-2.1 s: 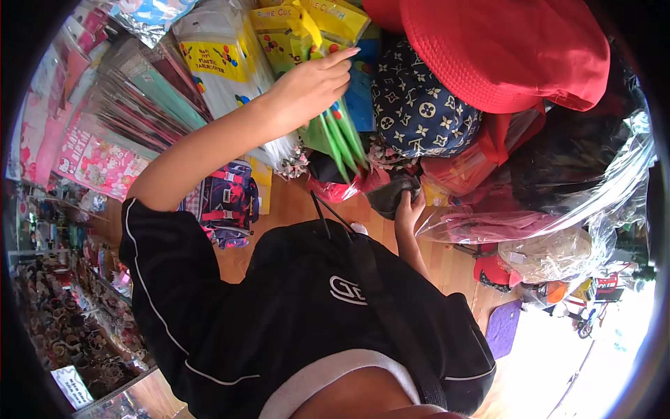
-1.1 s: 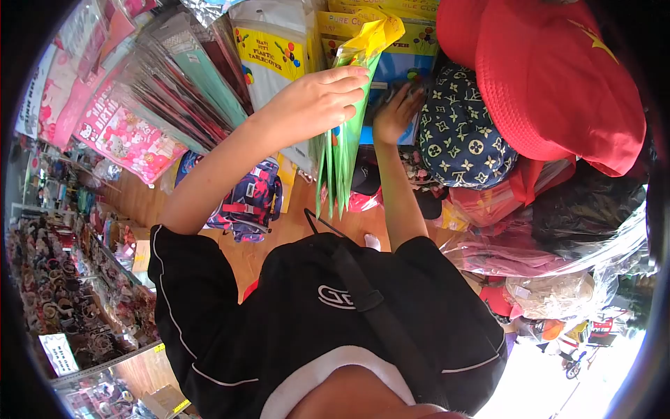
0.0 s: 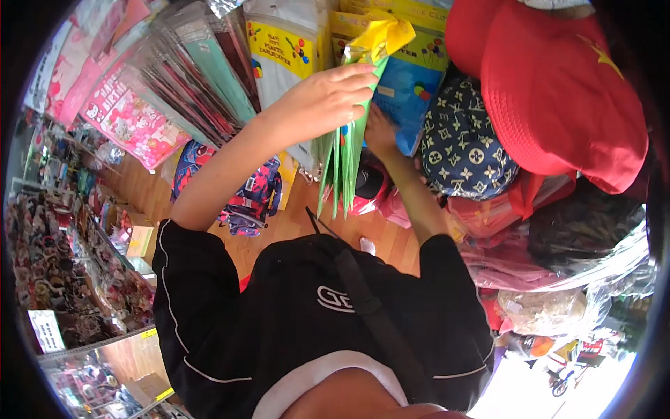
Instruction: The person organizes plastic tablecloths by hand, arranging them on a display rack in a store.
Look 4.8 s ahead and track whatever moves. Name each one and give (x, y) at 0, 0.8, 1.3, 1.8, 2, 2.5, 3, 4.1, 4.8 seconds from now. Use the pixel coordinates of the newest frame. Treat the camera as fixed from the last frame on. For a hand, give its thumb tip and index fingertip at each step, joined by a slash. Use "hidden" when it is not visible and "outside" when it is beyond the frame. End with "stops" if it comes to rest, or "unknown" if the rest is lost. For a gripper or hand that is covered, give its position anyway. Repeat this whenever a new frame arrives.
dark grey cleaning cloth: hidden (392, 235) (404, 213) (413, 208) (394, 157) (409, 78) (378, 162) (416, 42) (395, 104)
bunch of green tablecloth packs: (348, 128) (389, 125) (400, 127) (390, 147) (362, 144) (335, 134) (332, 125) (338, 113) (345, 117)
blue tablecloth pack: (403, 89) (403, 89) (403, 89) (403, 89) (403, 89) (370, 106) (371, 106) (371, 104) (378, 101)
left hand: (345, 109)/(349, 107) (435, 105)/(429, 102) (442, 87)/(450, 82) (391, 116)/(393, 110) (364, 115)/(370, 109) (351, 108)/(354, 107) (345, 105)/(353, 101) (347, 114)/(359, 110) (358, 105)/(370, 101)
right hand: (360, 124)/(354, 108) (403, 233)/(403, 217) (417, 213)/(424, 197) (419, 212)/(428, 198) (402, 163)/(413, 142) (395, 80)/(413, 63) (386, 163)/(399, 141) (390, 48)/(398, 27) (382, 109)/(383, 91)

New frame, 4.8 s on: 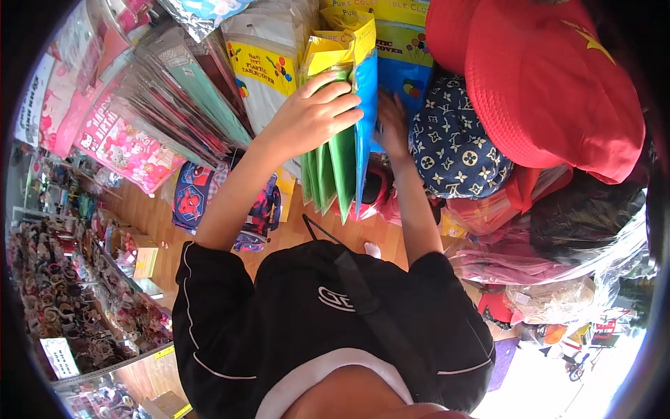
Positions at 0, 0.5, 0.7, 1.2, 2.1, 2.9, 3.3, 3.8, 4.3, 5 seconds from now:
dark grey cleaning cloth: (383, 111) (388, 164) (381, 151) (387, 176) (396, 216) (309, 207) (266, 351) (271, 357) stops
bunch of green tablecloth packs: (329, 136) (342, 140) (333, 142) (340, 101) (356, 115) (304, 181) stops
blue tablecloth pack: (365, 109) (392, 117) hidden hidden hidden hidden hidden hidden hidden hidden
left hand: (344, 118)/(355, 114) (392, 112)/(392, 106) (403, 109)/(402, 101) (376, 142)/(373, 123) (407, 74)/(396, 42) (299, 224)/(290, 202) (271, 350)/(268, 349) (271, 360)/(276, 356) stops
right hand: (371, 117)/(370, 99) (354, 171)/(412, 130) (338, 156)/(406, 116) (357, 119)/(408, 100) (415, 194)/(417, 182) (321, 177)/(312, 179) (251, 310)/(259, 306) (255, 327)/(261, 317) (256, 338)/(255, 329) (253, 340)/(250, 334)

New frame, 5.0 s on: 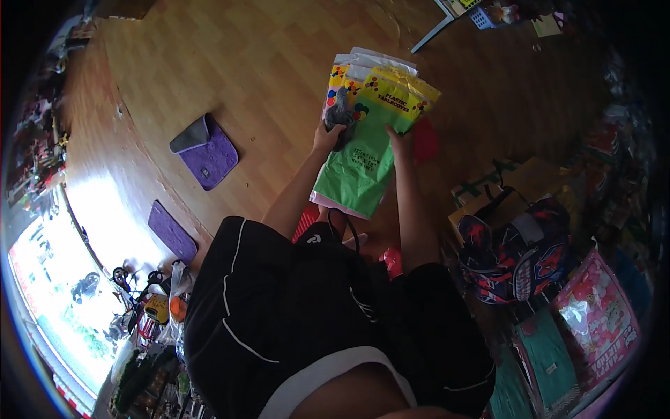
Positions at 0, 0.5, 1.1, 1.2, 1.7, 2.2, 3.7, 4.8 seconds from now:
dark grey cleaning cloth: (337, 115) (331, 118) (256, 175) (256, 208) hidden hidden hidden hidden
green tablecloth pack with yellow header: (371, 142) (380, 148) (425, 180) (412, 173) (359, 168) (382, 174) outside outside
left hand: (341, 126)/(334, 120) (334, 128)/(327, 127) (270, 184)/(256, 182) (266, 207)/(253, 206) (294, 172)/(289, 167) (358, 108)/(354, 99) outside outside
right hand: (388, 123)/(397, 119) (402, 144)/(409, 143) (448, 199)/(451, 187) (441, 194)/(443, 180) (391, 155)/(396, 153) (407, 203)/(417, 195) outside outside

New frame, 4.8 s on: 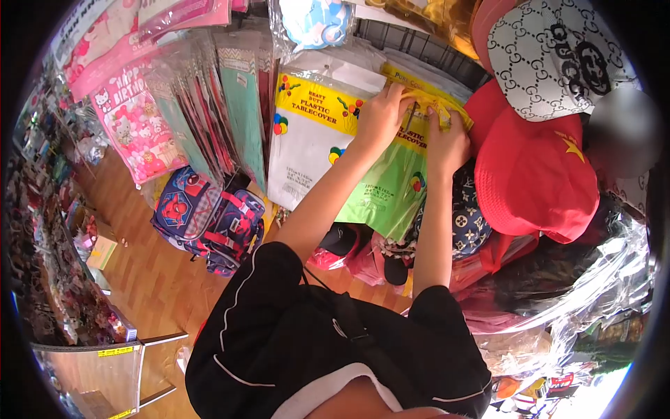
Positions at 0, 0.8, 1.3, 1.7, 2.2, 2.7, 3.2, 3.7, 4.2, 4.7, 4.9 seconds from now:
green tablecloth pack with yellow header: (398, 170) (353, 213) hidden hidden hidden (376, 189) stops
light pink tablecloth packs: hidden (210, 376) (216, 374) (211, 381) (172, 395) (147, 413) (139, 412) outside outside (153, 349) (228, 311)
left hand: (410, 102)/(403, 92) (228, 349)/(223, 351) (231, 379)/(233, 386) (223, 378)/(226, 381) (208, 398)/(203, 393) (191, 401)/(186, 395) (179, 394)/(172, 388) (178, 401)/(171, 394) (119, 412)/(99, 409) (144, 322)/(142, 321) (229, 276)/(228, 276)
right hand: (435, 112)/(448, 114) (355, 150)/(364, 133) (188, 325)/(184, 321) (213, 360)/(210, 348) (154, 345)/(155, 342) (124, 368)/(123, 362) (115, 364)/(111, 359) (112, 379)/(107, 375) (108, 385)/(103, 383) (168, 306)/(156, 295) (263, 282)/(251, 270)

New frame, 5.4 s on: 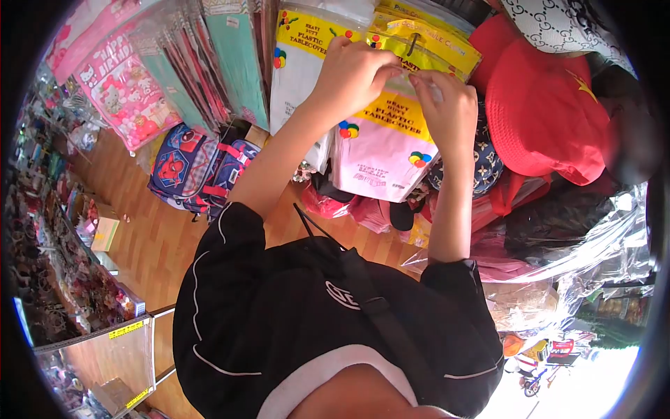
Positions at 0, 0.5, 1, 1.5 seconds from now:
light pink tablecloth packs: (385, 138) (390, 113) stops
left hand: (392, 72)/(393, 69) (384, 45)/(388, 42) (394, 42)/(395, 40) (398, 39)/(405, 34)
right hand: (418, 82)/(421, 81) (419, 55)/(420, 55) (423, 52)/(424, 50) (428, 41)/(429, 39)

